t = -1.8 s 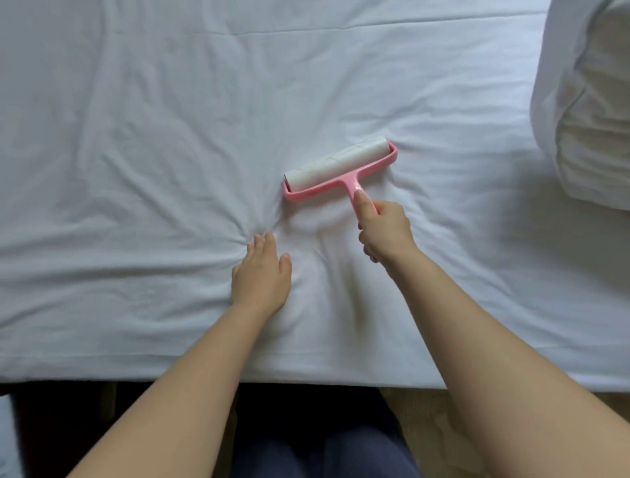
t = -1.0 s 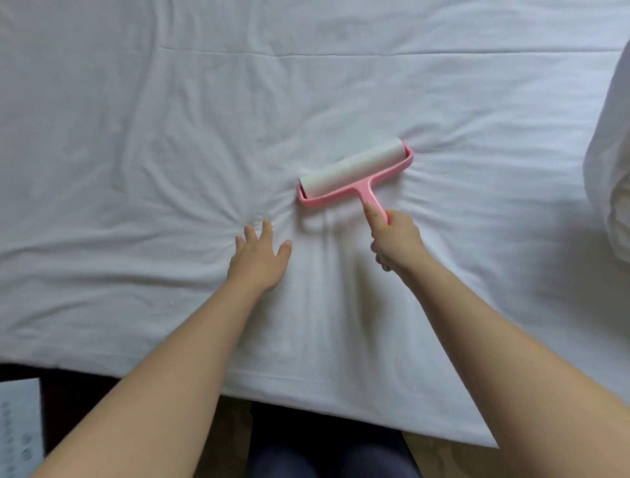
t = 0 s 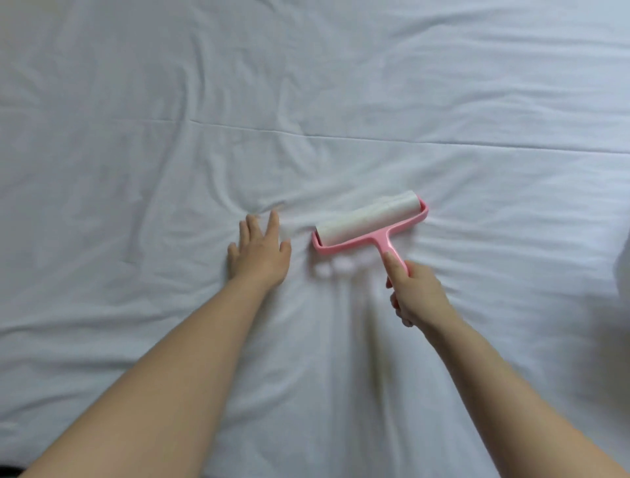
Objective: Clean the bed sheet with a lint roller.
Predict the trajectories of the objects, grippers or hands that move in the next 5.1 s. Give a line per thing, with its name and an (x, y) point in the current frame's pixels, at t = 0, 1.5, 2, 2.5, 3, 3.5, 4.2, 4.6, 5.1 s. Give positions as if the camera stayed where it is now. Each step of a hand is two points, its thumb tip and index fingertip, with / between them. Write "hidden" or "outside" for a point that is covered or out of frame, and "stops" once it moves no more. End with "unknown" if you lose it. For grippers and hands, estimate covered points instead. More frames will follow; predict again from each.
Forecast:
pink lint roller: (373, 230) (378, 267) (363, 236) (369, 272) (492, 397) (487, 339) (515, 477) outside (355, 386)
left hand: (282, 236)/(270, 209) (275, 270)/(269, 245) (262, 279)/(251, 259) (270, 305)/(262, 275) (317, 362)/(319, 327) (359, 381)/(339, 341) (308, 446)/(282, 412) (257, 454)/(242, 417) (232, 450)/(222, 412)
right hand: (387, 251)/(389, 282) (392, 292)/(397, 328) (371, 259)/(377, 285) (379, 302)/(382, 336) (506, 442)/outside (489, 363)/(504, 404) outside outside (367, 408)/(371, 451)

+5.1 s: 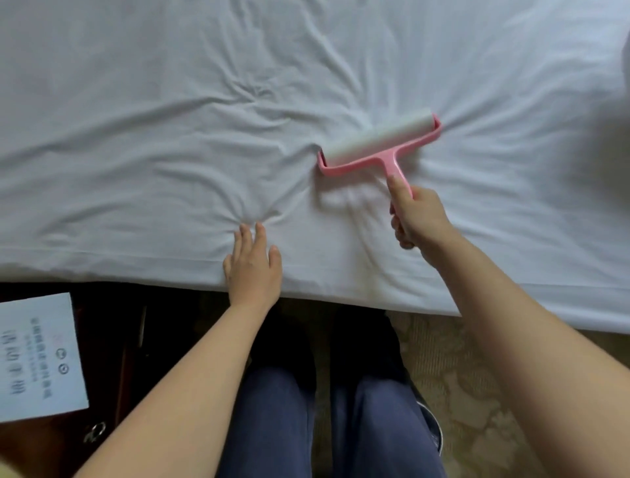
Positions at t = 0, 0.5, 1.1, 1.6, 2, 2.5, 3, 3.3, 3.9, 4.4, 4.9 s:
pink lint roller: (382, 150) (390, 241) (359, 114) (366, 272) (338, 338) (324, 231) (317, 115) (316, 44) outside outside (332, 73)
left hand: (269, 244)/(255, 221) (260, 245)/(247, 212) (255, 230)/(246, 203) (253, 253)/(250, 220) (234, 269)/(233, 234) (223, 261)/(225, 233) (231, 201)/(225, 171) (245, 146)/(236, 117) (279, 37)/(261, 23) (272, 40)/(259, 23) (279, 141)/(275, 123)
right hand: (392, 173)/(397, 205) (393, 274)/(397, 310) (363, 132)/(366, 165) (367, 297)/(364, 336) (335, 369)/(332, 417) (324, 257)/(322, 299) (319, 129)/(321, 171) (320, 65)/(323, 103) outside outside (336, 91)/(339, 132)

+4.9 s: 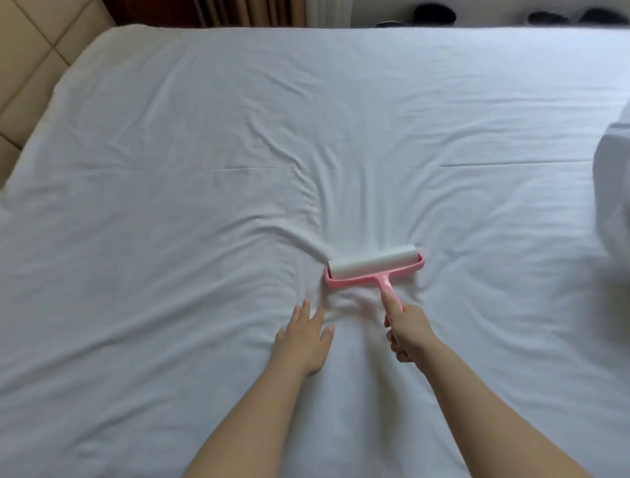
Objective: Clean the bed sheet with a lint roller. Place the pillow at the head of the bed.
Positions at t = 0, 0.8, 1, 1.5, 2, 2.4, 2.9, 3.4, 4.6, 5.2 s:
pink lint roller: (376, 271) (404, 372) (387, 314) (410, 370) (226, 454) outside outside outside hidden hidden
left hand: (329, 324)/(320, 302) (332, 421)/(323, 383) (332, 416)/(322, 380) (352, 449)/(351, 435) outside outside outside outside unknown
right hand: (382, 286)/(389, 319) (417, 398)/(422, 441) (394, 335)/(397, 368) (412, 404)/(407, 411) outside outside outside outside unknown

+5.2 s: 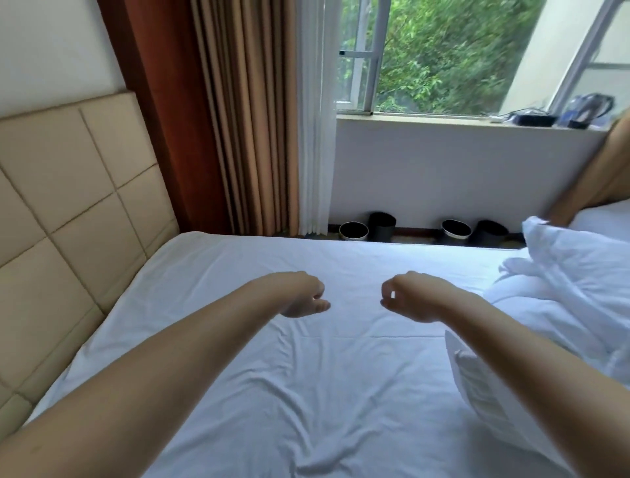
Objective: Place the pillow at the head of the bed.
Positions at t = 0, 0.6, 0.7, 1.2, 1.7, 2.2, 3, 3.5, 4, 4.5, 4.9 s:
white checkered pillow: (589, 281) (589, 281) (589, 281) (589, 281) (589, 281) outside outside outside outside outside outside
left hand: (329, 301)/(314, 297) (494, 300)/(475, 297) (532, 304)/(509, 300) outside/(618, 342) outside/(617, 337) outside/(628, 337) outside outside/(626, 355) outside/(604, 341) outside outside
right hand: (378, 295)/(382, 295) (577, 320)/(582, 326) (622, 325)/(625, 330) outside outside outside outside outside outside outside outside

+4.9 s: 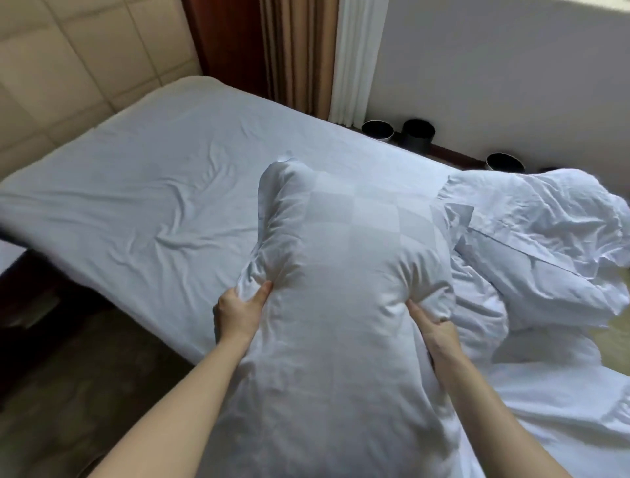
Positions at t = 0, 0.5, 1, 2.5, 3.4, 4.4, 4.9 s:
white checkered pillow: (345, 325) (203, 342) (85, 323) (78, 102) (120, 114) (115, 123) (109, 133)
left hand: (267, 278)/(248, 297) (127, 301)/(123, 330) (4, 276)/(3, 301) (39, 66)/(37, 83) (105, 125)/(96, 115) (90, 148)/(108, 161) (67, 174)/(68, 179)
right hand: (406, 303)/(410, 306) (269, 308)/(281, 315) (151, 273)/(164, 280) (119, 84)/(125, 93) (140, 135)/(143, 141) (121, 173)/(117, 173) (123, 189)/(119, 191)

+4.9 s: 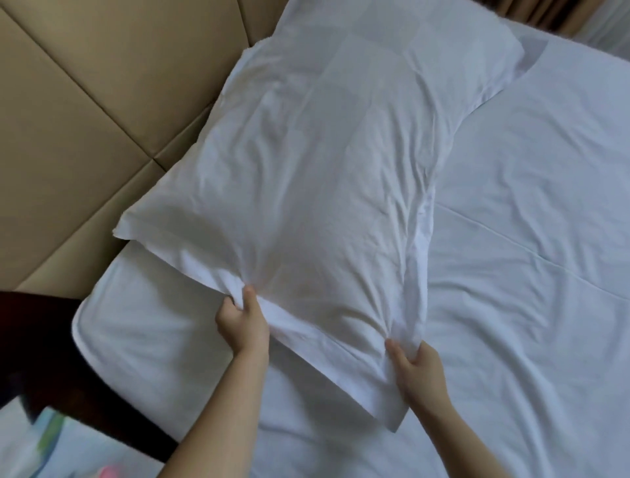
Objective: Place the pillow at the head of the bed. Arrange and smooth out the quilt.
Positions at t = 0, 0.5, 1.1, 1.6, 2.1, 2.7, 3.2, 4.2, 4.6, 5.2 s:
white checkered pillow: (330, 177) (318, 143) (331, 140) outside stops
left hand: (245, 287)/(250, 303) (278, 178)/(251, 162) (316, 215)/(297, 189) (493, 272)/(448, 285) unknown
right hand: (390, 341)/(390, 353) (371, 170)/(389, 144) (352, 202)/(377, 168) (539, 287)/(531, 282) unknown

